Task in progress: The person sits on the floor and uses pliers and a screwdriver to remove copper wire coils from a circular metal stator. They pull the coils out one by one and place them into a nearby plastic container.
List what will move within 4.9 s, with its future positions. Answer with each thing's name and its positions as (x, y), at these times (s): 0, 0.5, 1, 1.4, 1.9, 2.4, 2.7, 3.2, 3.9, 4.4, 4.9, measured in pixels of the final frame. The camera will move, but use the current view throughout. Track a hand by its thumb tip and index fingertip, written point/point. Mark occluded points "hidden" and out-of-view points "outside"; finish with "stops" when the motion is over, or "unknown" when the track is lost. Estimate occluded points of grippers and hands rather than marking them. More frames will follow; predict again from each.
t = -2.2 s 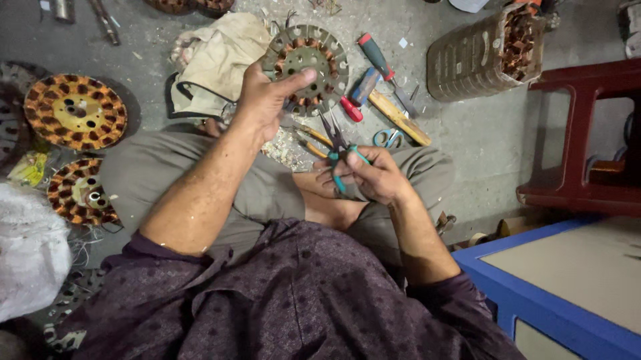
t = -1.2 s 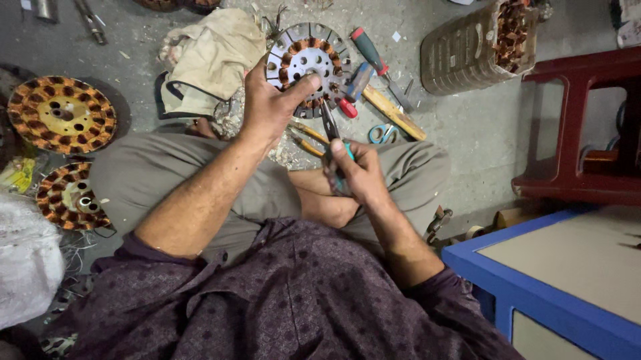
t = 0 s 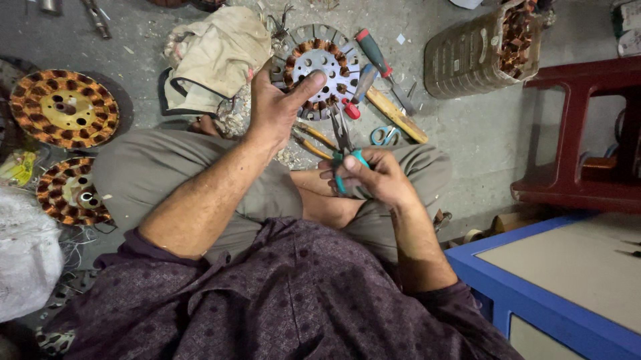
grey metal stator with copper coils: (316, 72) (322, 80) (335, 100) (335, 97) (333, 94) (317, 95) (312, 85) (325, 89) (327, 93) (324, 89) (331, 96)
teal-handled needle-nose pliers: (347, 151) (348, 152) (341, 173) (344, 160) (345, 160) (349, 160) (344, 156) (338, 160) (346, 160) stops
left hand: (320, 78)/(312, 56) (328, 91)/(321, 66) (335, 108)/(337, 80) (339, 106)/(334, 80) (337, 103)/(331, 75) (322, 93)/(308, 73) (320, 91)/(303, 67) (328, 95)/(305, 57) (332, 99)/(319, 64) (330, 94)/(313, 52) (336, 102)/(325, 69)
right hand: (349, 159)/(339, 172) (363, 149)/(348, 170) (361, 167)/(346, 194) (363, 153)/(348, 187) (363, 157)/(343, 179) (352, 168)/(342, 176) (345, 163)/(335, 174) (351, 158)/(344, 183) (367, 155)/(345, 182) (350, 160)/(341, 182) (354, 159)/(347, 183)

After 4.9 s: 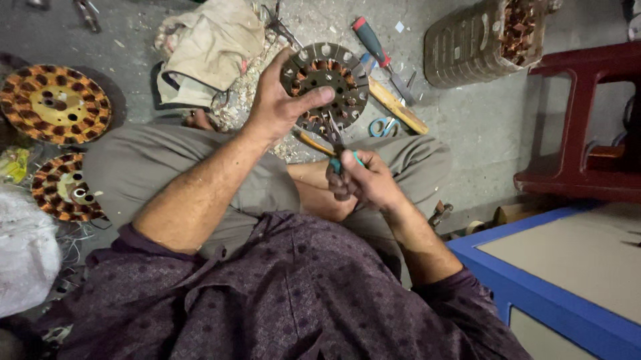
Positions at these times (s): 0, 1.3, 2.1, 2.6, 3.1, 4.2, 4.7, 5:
teal-handled needle-nose pliers: (340, 153) (338, 153) (342, 154) (348, 142) (351, 149) (335, 145) (339, 156) (342, 153)
left hand: (329, 94)/(318, 59) (323, 80)/(313, 56) (329, 92)/(325, 65) (317, 79)/(309, 58) (321, 79)/(310, 58) (320, 77)/(308, 55) (320, 78)/(312, 54) (330, 91)/(322, 65)
right hand: (350, 152)/(343, 177) (353, 147)/(343, 176) (358, 149)/(343, 172) (352, 152)/(342, 158) (369, 153)/(351, 171) (348, 142)/(336, 169) (353, 164)/(334, 176) (360, 148)/(337, 176)

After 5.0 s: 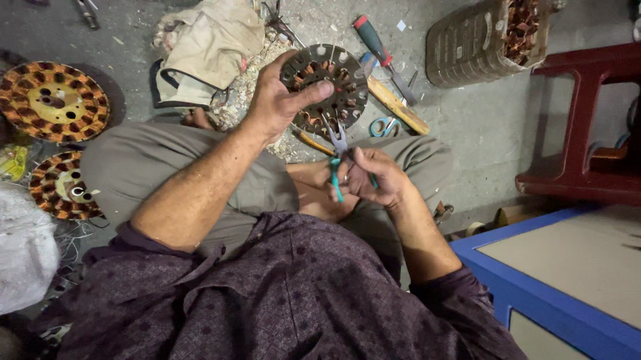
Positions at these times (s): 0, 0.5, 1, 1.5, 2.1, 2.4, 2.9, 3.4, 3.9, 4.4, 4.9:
grey metal stator with copper coils: (324, 89) (321, 90) (309, 84) (311, 79) (314, 74) (314, 77) (319, 83) (324, 90) (327, 97) (320, 90) (311, 74)
left hand: (329, 90)/(322, 64) (327, 95)/(322, 73) (319, 80)/(308, 55) (318, 76)/(299, 48) (314, 71)/(292, 36) (317, 74)/(292, 39) (323, 82)/(310, 50) (328, 90)/(321, 62) (331, 97)/(324, 70) (325, 97)/(322, 74) (318, 80)/(311, 60)
right hand: (360, 148)/(337, 177) (342, 156)/(340, 168) (343, 160)/(330, 167) (342, 151)/(331, 160) (348, 146)/(338, 168) (352, 150)/(339, 171) (354, 147)/(339, 173) (352, 176)/(338, 187) (361, 154)/(349, 181) (351, 156)/(347, 169) (347, 152)/(333, 164)

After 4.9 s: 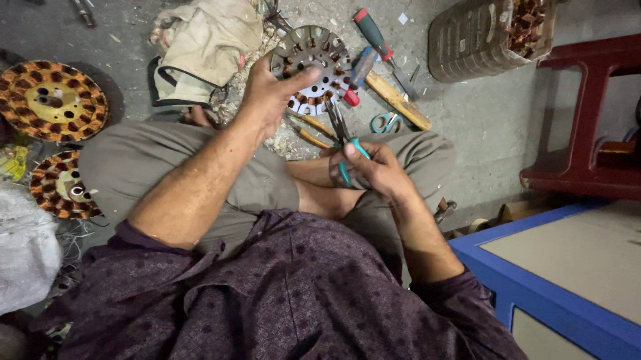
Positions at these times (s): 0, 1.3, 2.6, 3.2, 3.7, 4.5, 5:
grey metal stator with copper coils: (309, 70) (319, 76) (325, 87) (312, 82) (310, 72) (322, 84) (322, 83)
left hand: (316, 76)/(309, 55) (323, 86)/(319, 59) (329, 95)/(324, 65) (318, 77)/(312, 58) (319, 76)/(309, 54) (327, 89)/(320, 57) (325, 90)/(323, 57)
right hand: (347, 149)/(333, 161) (350, 149)/(340, 174) (340, 150)/(337, 171) (353, 152)/(338, 160) (334, 144)/(333, 155) (352, 142)/(337, 183) (363, 151)/(338, 171)

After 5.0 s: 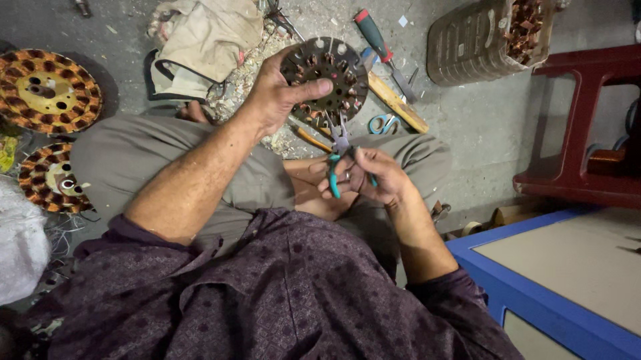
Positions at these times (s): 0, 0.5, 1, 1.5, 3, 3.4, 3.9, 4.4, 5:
grey metal stator with copper coils: (324, 82) (324, 86) (310, 78) (311, 73) (324, 95) (320, 83) (306, 64) (312, 69) (314, 69)
teal-handled needle-nose pliers: (344, 151) (341, 146) (347, 142) (335, 139) (339, 151) (345, 140) (339, 138) (334, 138) (345, 143)
left hand: (327, 89)/(325, 55) (330, 93)/(325, 60) (320, 74)/(313, 55) (316, 69)/(312, 53) (327, 96)/(325, 72) (323, 87)/(321, 64) (310, 64)/(304, 48) (314, 72)/(309, 47) (315, 73)/(311, 42)
right hand: (363, 151)/(337, 171) (335, 153)/(337, 168) (348, 154)/(337, 161) (336, 143)/(325, 156) (355, 149)/(347, 172) (343, 149)/(343, 161) (341, 146)/(330, 155) (345, 136)/(340, 164) (360, 146)/(344, 164)

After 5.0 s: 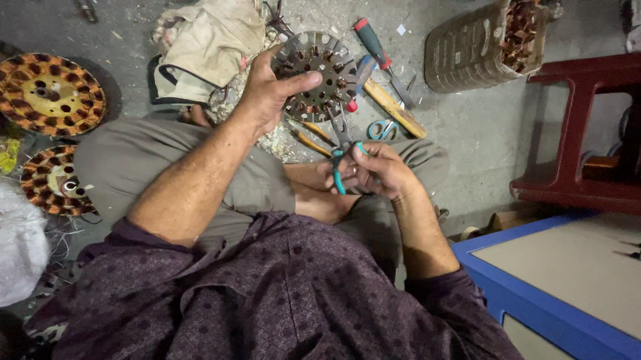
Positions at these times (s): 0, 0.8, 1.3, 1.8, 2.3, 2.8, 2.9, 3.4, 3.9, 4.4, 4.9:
grey metal stator with copper coils: (314, 76) (320, 83) (306, 65) (306, 66) (307, 66) (309, 65) (308, 65) (310, 68) (305, 68) (311, 73) (316, 79)
teal-handled needle-nose pliers: (345, 148) (341, 146) (338, 141) (337, 140) (335, 132) (331, 135) (334, 134) (335, 142) (337, 144) (339, 138) (334, 149)
left hand: (316, 79)/(312, 50) (325, 87)/(320, 55) (311, 69)/(302, 46) (312, 69)/(301, 41) (312, 72)/(305, 55) (315, 71)/(309, 48) (316, 71)/(309, 49) (315, 68)/(309, 54) (312, 65)/(304, 49) (318, 73)/(306, 66) (319, 77)/(316, 62)
right hand: (360, 151)/(343, 169) (340, 150)/(341, 166) (340, 149)/(330, 160) (336, 145)/(326, 152) (332, 135)/(323, 144) (338, 136)/(333, 159) (335, 137)/(331, 158) (341, 146)/(331, 164) (338, 151)/(331, 164) (335, 142)/(332, 157) (347, 145)/(346, 177)

